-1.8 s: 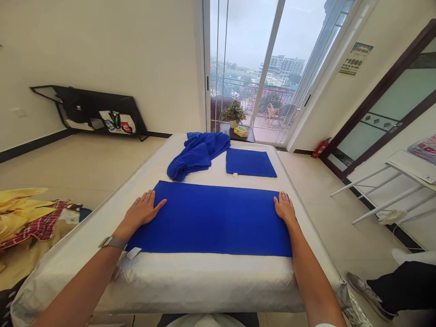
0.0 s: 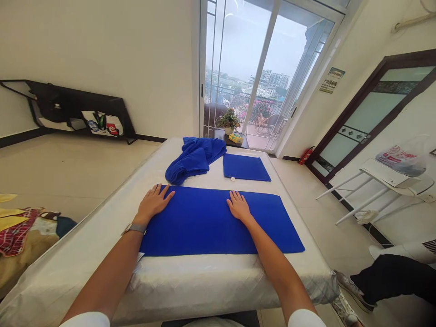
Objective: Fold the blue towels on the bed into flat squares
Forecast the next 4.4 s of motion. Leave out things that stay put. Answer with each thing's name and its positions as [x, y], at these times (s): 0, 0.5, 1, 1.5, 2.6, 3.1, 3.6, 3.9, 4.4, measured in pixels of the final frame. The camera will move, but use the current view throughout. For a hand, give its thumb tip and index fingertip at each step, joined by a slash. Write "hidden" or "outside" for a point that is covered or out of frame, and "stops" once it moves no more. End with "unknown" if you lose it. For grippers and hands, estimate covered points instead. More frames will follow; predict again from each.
left hand: [173, 193]/[168, 185] [172, 194]/[168, 186] [231, 199]/[227, 191] [180, 194]/[179, 186] [177, 193]/[172, 184] [188, 190]/[178, 183] [225, 201]/[219, 191] [183, 195]/[176, 186] [171, 193]/[163, 185]
right hand: [227, 199]/[230, 192] [269, 200]/[273, 194] unknown

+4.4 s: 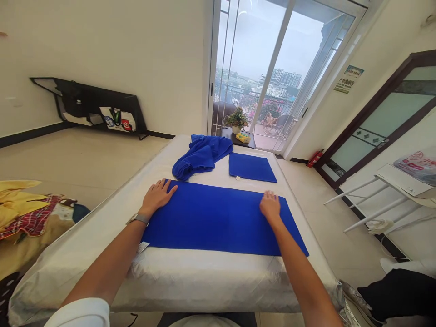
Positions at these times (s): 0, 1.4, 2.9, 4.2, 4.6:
left hand: [177, 188]/[170, 180] [238, 224]/[234, 207] [164, 218]/[160, 203] [154, 225]/[149, 211] [156, 225]/[153, 210]
right hand: [264, 198]/[266, 191] [276, 202]/[281, 197] [278, 227]/[287, 219] [283, 227]/[291, 221] [221, 228]/[229, 214]

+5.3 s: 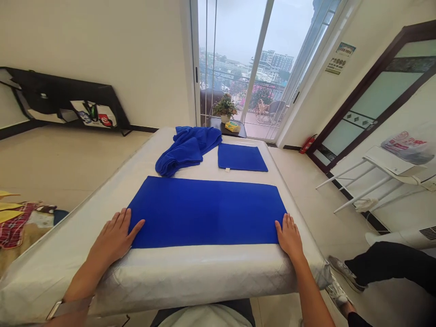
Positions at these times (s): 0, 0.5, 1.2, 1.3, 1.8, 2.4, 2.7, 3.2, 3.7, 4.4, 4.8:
blue towel with white tag: [208, 212] [208, 212] [208, 212] [208, 212] [208, 212] [208, 212] [208, 212] [208, 212] [208, 212] [212, 216] [219, 219]
left hand: [136, 228]/[139, 217] [197, 211]/[193, 198] [188, 189]/[184, 180] [174, 189]/[170, 180] [167, 188]/[162, 179] [161, 189]/[157, 180] [159, 190]/[157, 180] [225, 205]/[224, 199] [294, 246]/[291, 245] [299, 243]/[303, 246] [292, 228]/[291, 227]
right hand: [277, 222]/[286, 215] [277, 222]/[286, 215] [276, 222]/[286, 215] [276, 223]/[286, 215] [230, 196]/[234, 188] [259, 190]/[264, 185] [268, 190]/[272, 185] [275, 187]/[272, 184] [276, 187]/[274, 185] [281, 185]/[278, 185] [285, 179]/[283, 179]

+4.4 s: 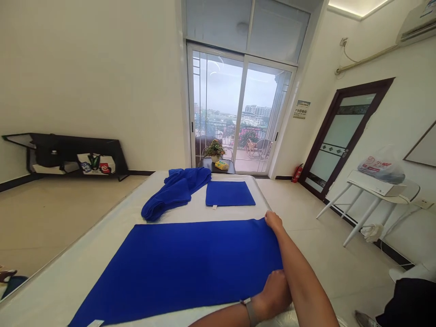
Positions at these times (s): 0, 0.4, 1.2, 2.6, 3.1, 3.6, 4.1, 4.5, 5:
blue towel with white tag: [192, 263] [198, 264] [171, 270] [166, 235] [185, 256] [201, 296] [213, 287] [246, 262] [205, 248]
left hand: [293, 289]/[298, 292] [276, 267]/[275, 265] [91, 315]/[90, 319] [57, 230]/[37, 227] [104, 219]/[98, 207] [62, 276]/[46, 271] [98, 270]/[87, 267] [177, 273]/[185, 263] [148, 277]/[153, 269]
right hand: [268, 218]/[266, 218] [270, 211]/[268, 212] [146, 221]/[142, 220] [224, 197]/[225, 193] [255, 220]/[256, 216] [314, 263]/[319, 264] [313, 255]/[320, 254] [284, 188]/[286, 188] [196, 239]/[192, 233]

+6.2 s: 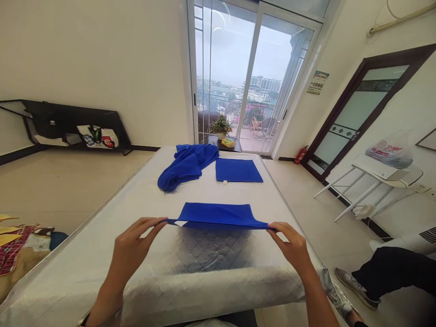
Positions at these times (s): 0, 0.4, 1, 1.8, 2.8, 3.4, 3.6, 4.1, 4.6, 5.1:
blue towel with white tag: [217, 215] [219, 232] [219, 196] [215, 213] stops
left hand: [166, 226]/[168, 219] [168, 192]/[169, 192] [179, 203]/[181, 206] [174, 239]/[177, 238] [171, 243]/[172, 241] [241, 236]/[242, 220] [216, 236]/[214, 219] [197, 238]/[186, 221] [227, 226]/[222, 211] [217, 218]/[212, 205]
right hand: [272, 232]/[268, 227] [277, 198]/[276, 196] [259, 212]/[257, 212] [254, 238]/[250, 240] [237, 230]/[243, 219] [240, 232]/[245, 220] [239, 230]/[245, 219] [238, 224]/[244, 215] [236, 214]/[242, 205] [237, 214]/[242, 205]

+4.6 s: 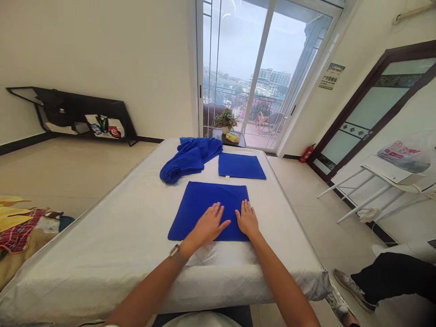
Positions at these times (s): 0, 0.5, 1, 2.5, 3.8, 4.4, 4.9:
left hand: [227, 223]/[223, 207] [217, 214]/[213, 201] [197, 213]/[189, 201] [204, 190]/[197, 182] [227, 191]/[223, 184] [210, 190]/[207, 183] [201, 190]/[196, 182]
right hand: [237, 211]/[243, 202] [238, 211]/[243, 202] [237, 201]/[241, 193] [238, 194]/[242, 188] stops

